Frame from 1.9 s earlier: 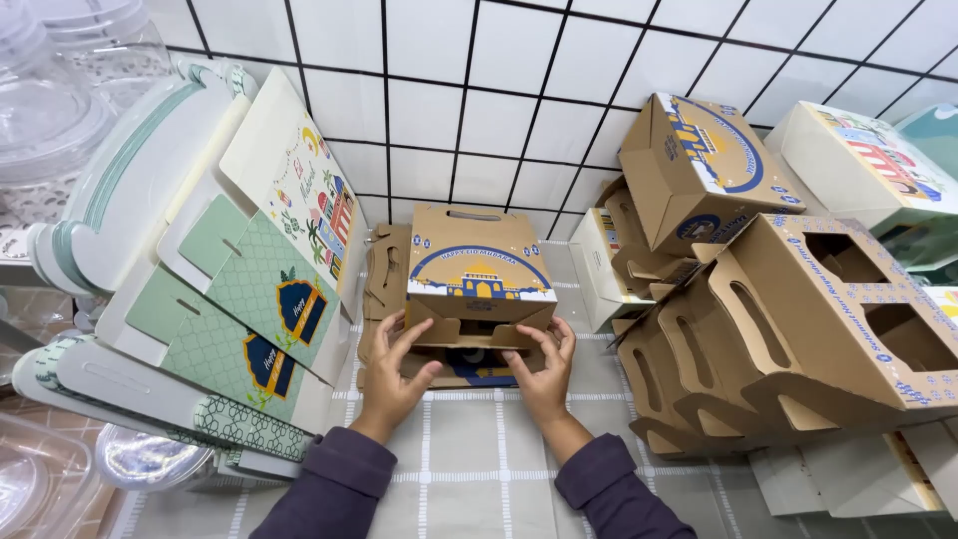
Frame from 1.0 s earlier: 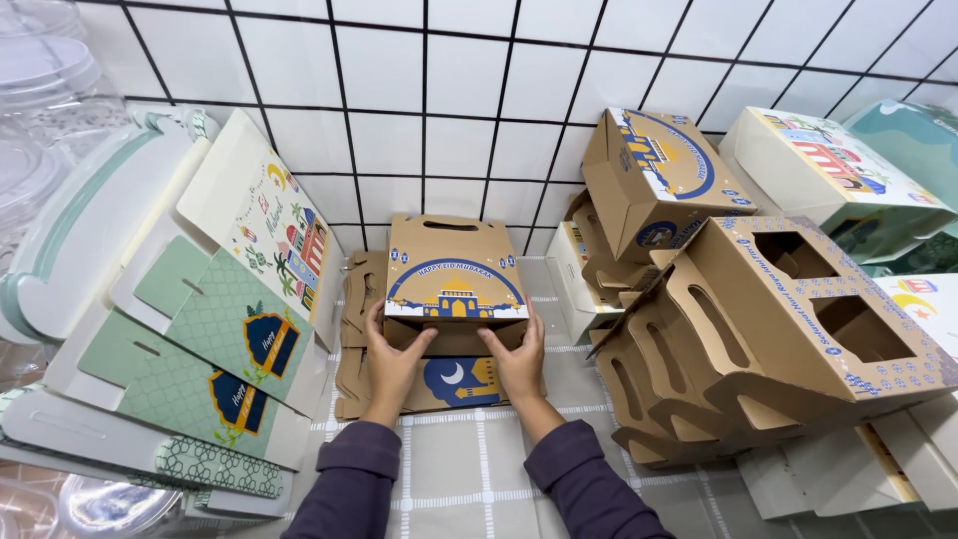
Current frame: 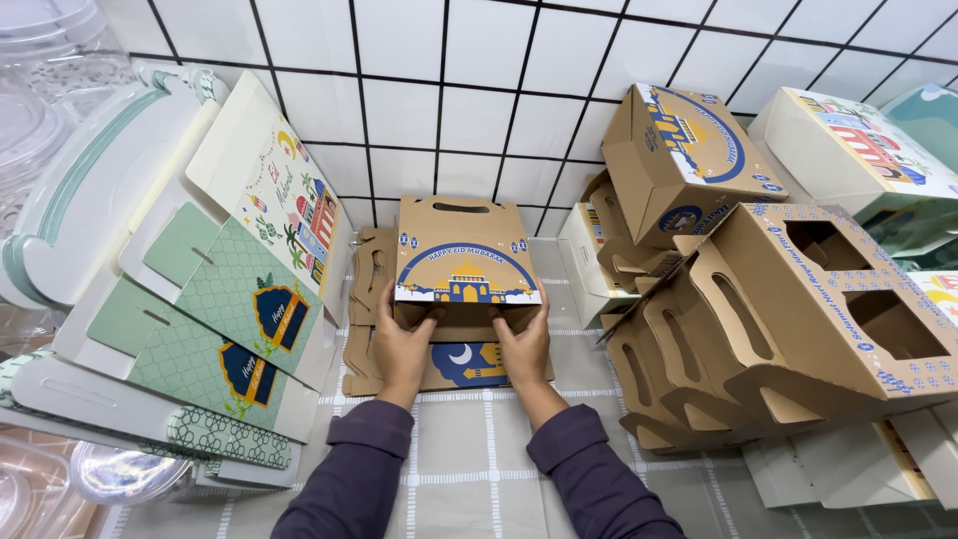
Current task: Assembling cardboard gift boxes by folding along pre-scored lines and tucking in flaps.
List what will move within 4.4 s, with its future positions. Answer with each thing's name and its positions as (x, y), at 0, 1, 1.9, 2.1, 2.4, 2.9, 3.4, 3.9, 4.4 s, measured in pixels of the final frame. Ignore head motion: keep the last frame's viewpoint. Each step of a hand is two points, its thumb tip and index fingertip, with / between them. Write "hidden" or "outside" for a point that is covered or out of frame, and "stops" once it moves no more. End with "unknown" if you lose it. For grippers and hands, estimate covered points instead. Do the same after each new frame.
left hand: (442, 312)/(389, 283) (430, 332)/(400, 284) (425, 319)/(378, 285) (427, 316)/(378, 283) (438, 321)/(399, 293) (426, 316)/(394, 300) (433, 308)/(399, 275) (243, 245)/(287, 197) (409, 272)/(408, 223)
right hand: (492, 314)/(540, 281) (520, 314)/(538, 287) (515, 319)/(550, 292) (513, 319)/(551, 292) (515, 319)/(558, 292) (530, 320)/(558, 296) (536, 305)/(569, 274) (611, 242)/(575, 219) (534, 252)/(545, 234)

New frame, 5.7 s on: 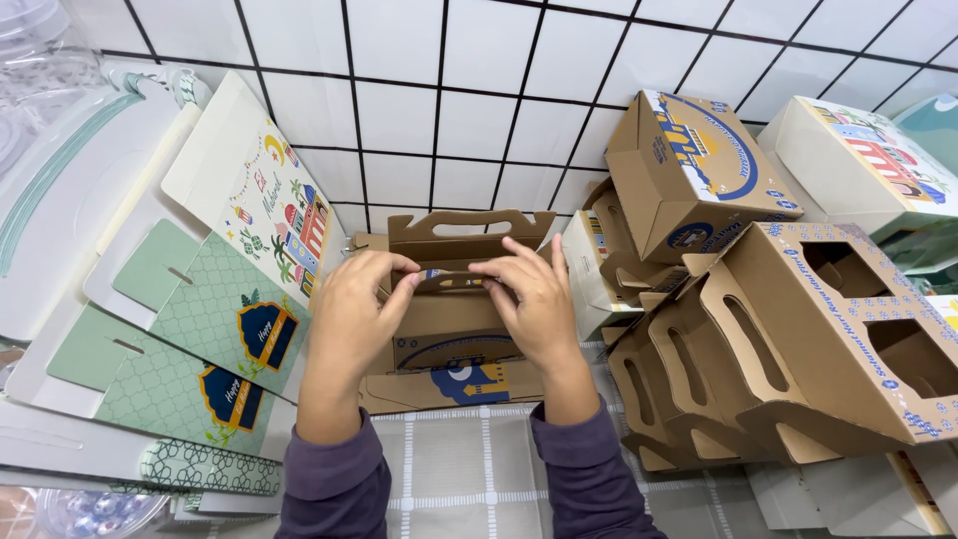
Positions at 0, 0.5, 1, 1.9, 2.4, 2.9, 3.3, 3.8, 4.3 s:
brown cardboard gift box with handle: (458, 293) (455, 292) (461, 287) (476, 292) (480, 301) stops
left hand: (414, 276)/(418, 274) (422, 265)/(395, 209) (417, 281)/(413, 245) (528, 352)/(528, 316) (434, 289)/(429, 248) (407, 274)/(412, 247) (407, 272)/(401, 264) (421, 284)/(404, 236) (430, 278)/(405, 244)
right hand: (483, 280)/(470, 270) (487, 277)/(473, 272) (508, 267)/(525, 220) (508, 353)/(513, 318) (539, 319)/(542, 311) (550, 304)/(550, 291) (548, 296)/(547, 290) (545, 279)/(573, 221) (529, 285)/(562, 226)

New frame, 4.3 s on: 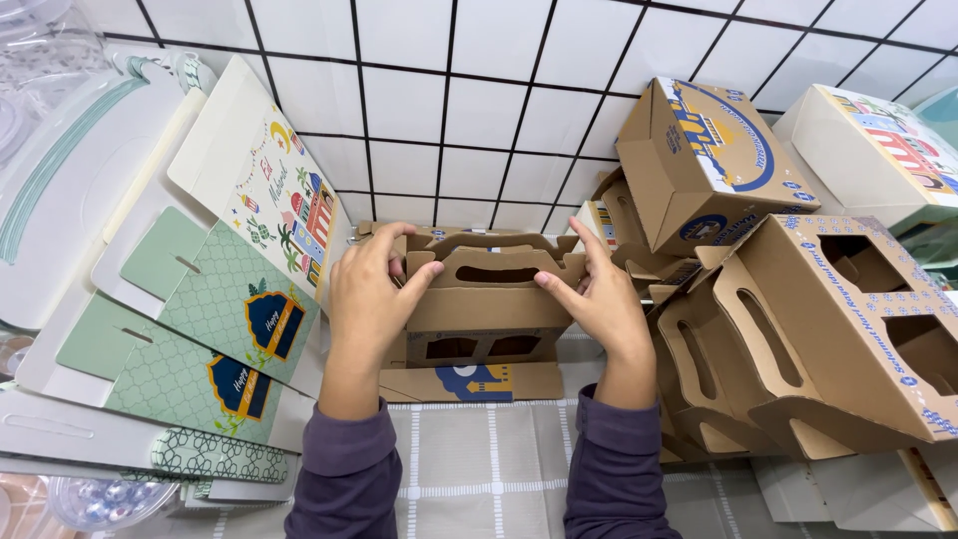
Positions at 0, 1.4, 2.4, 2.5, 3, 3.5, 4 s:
brown cardboard gift box with handle: (485, 296) (484, 310) (486, 317) stops
left hand: (440, 268)/(414, 234) (428, 282)/(430, 274) (413, 280)/(439, 250) (417, 286)/(439, 254) (423, 287)/(440, 255) (423, 285)/(439, 255) (429, 289)/(445, 266)
right hand: (539, 276)/(573, 217) (537, 263)/(534, 262) (474, 288)/(477, 283) (473, 291)/(476, 285) (466, 297)/(471, 288) (467, 303)/(474, 293) (443, 302)/(451, 296)

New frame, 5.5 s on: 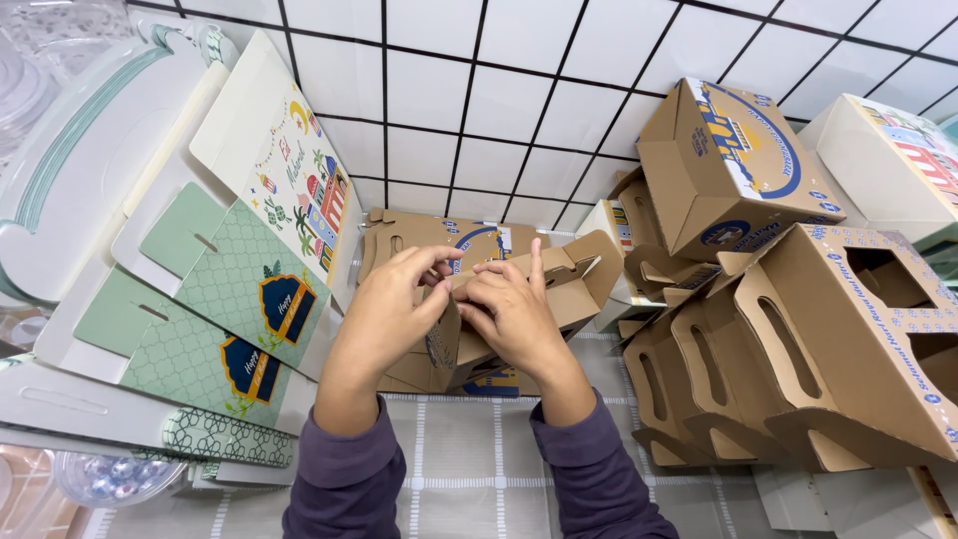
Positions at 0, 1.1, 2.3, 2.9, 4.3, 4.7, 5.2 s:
brown cardboard gift box with handle: (501, 314) (496, 316) (502, 310) (502, 308) (478, 299) (466, 297) (460, 297)
left hand: (446, 284)/(459, 255) (439, 301)/(439, 297) (446, 293)/(447, 282) (458, 296)/(457, 285) (494, 265)/(504, 240) (503, 292)/(512, 254) (508, 316)/(512, 255)
right hand: (452, 307)/(453, 303) (480, 288)/(464, 258) (519, 274)/(513, 278) (518, 275)/(512, 278) (588, 284)/(584, 237) (568, 311)/(572, 253) (543, 304)/(543, 255)

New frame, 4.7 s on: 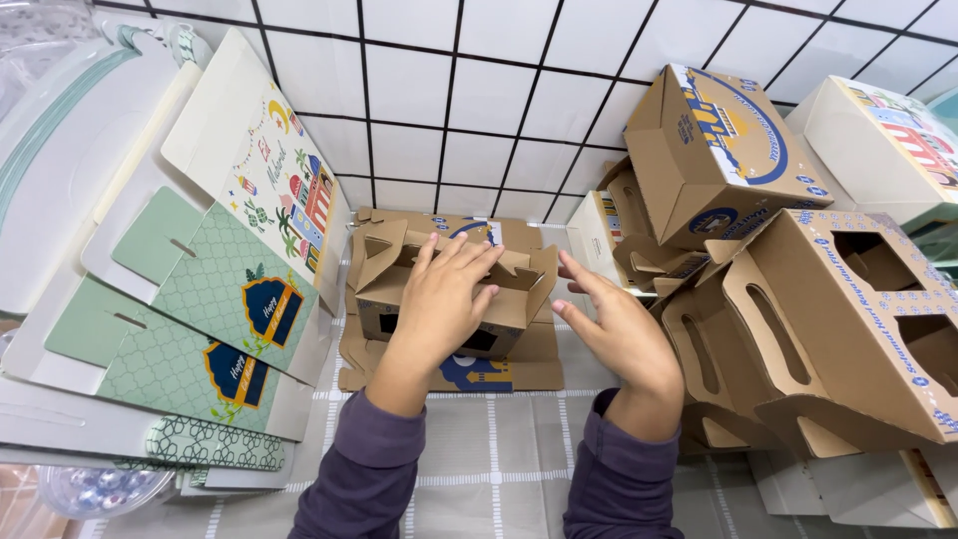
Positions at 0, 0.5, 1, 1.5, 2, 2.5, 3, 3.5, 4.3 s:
brown cardboard gift box with handle: (457, 295) (450, 295) (450, 296) (450, 296) (464, 304) (473, 249) (473, 240) stops
left hand: (494, 289)/(502, 249) (499, 312)/(502, 250) (505, 331)/(498, 253) (514, 325)/(501, 241) (454, 264)/(408, 194) (396, 232)/(393, 202) (433, 285)/(416, 239) (420, 281)/(399, 239) (432, 305)/(404, 279)
right hand: (559, 306)/(562, 247) (533, 300)/(533, 250) (515, 297)/(517, 251) (517, 274)/(514, 267) (530, 280)/(528, 278) (552, 238)/(552, 235) (512, 290)/(510, 272) (507, 301)/(506, 277) (502, 309)/(501, 298)

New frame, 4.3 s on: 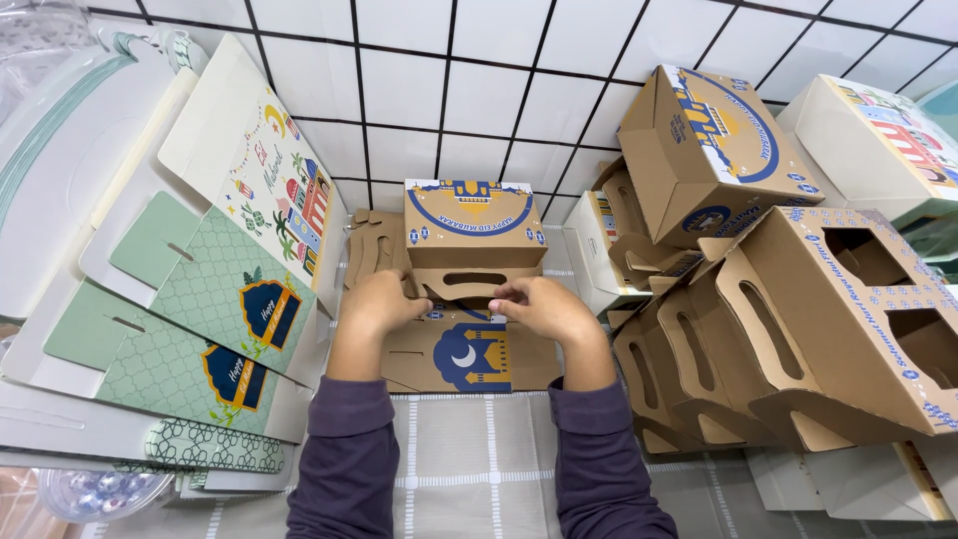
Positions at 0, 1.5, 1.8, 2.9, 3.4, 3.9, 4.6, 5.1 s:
brown cardboard gift box with handle: (473, 240) (480, 214) (480, 214) (492, 186) (491, 212) stops
stack of flat brown box blanks: (446, 329) (446, 329) (435, 306) (434, 288) (321, 248) (278, 227) (245, 228) (245, 228)
left hand: (427, 303)/(399, 278) (390, 275)/(347, 268) (381, 274)/(340, 270) (370, 264)/(335, 227) (276, 176)/(239, 121) (250, 150)/(220, 79) (440, 251)/(431, 186) (459, 247)/(400, 221)
right hand: (497, 306)/(496, 295) (482, 283)/(490, 264) (445, 290)/(472, 263) (479, 266)/(488, 246) (503, 286)/(505, 266) (472, 286)/(497, 260) (478, 291)/(498, 269) (488, 284)/(502, 258)

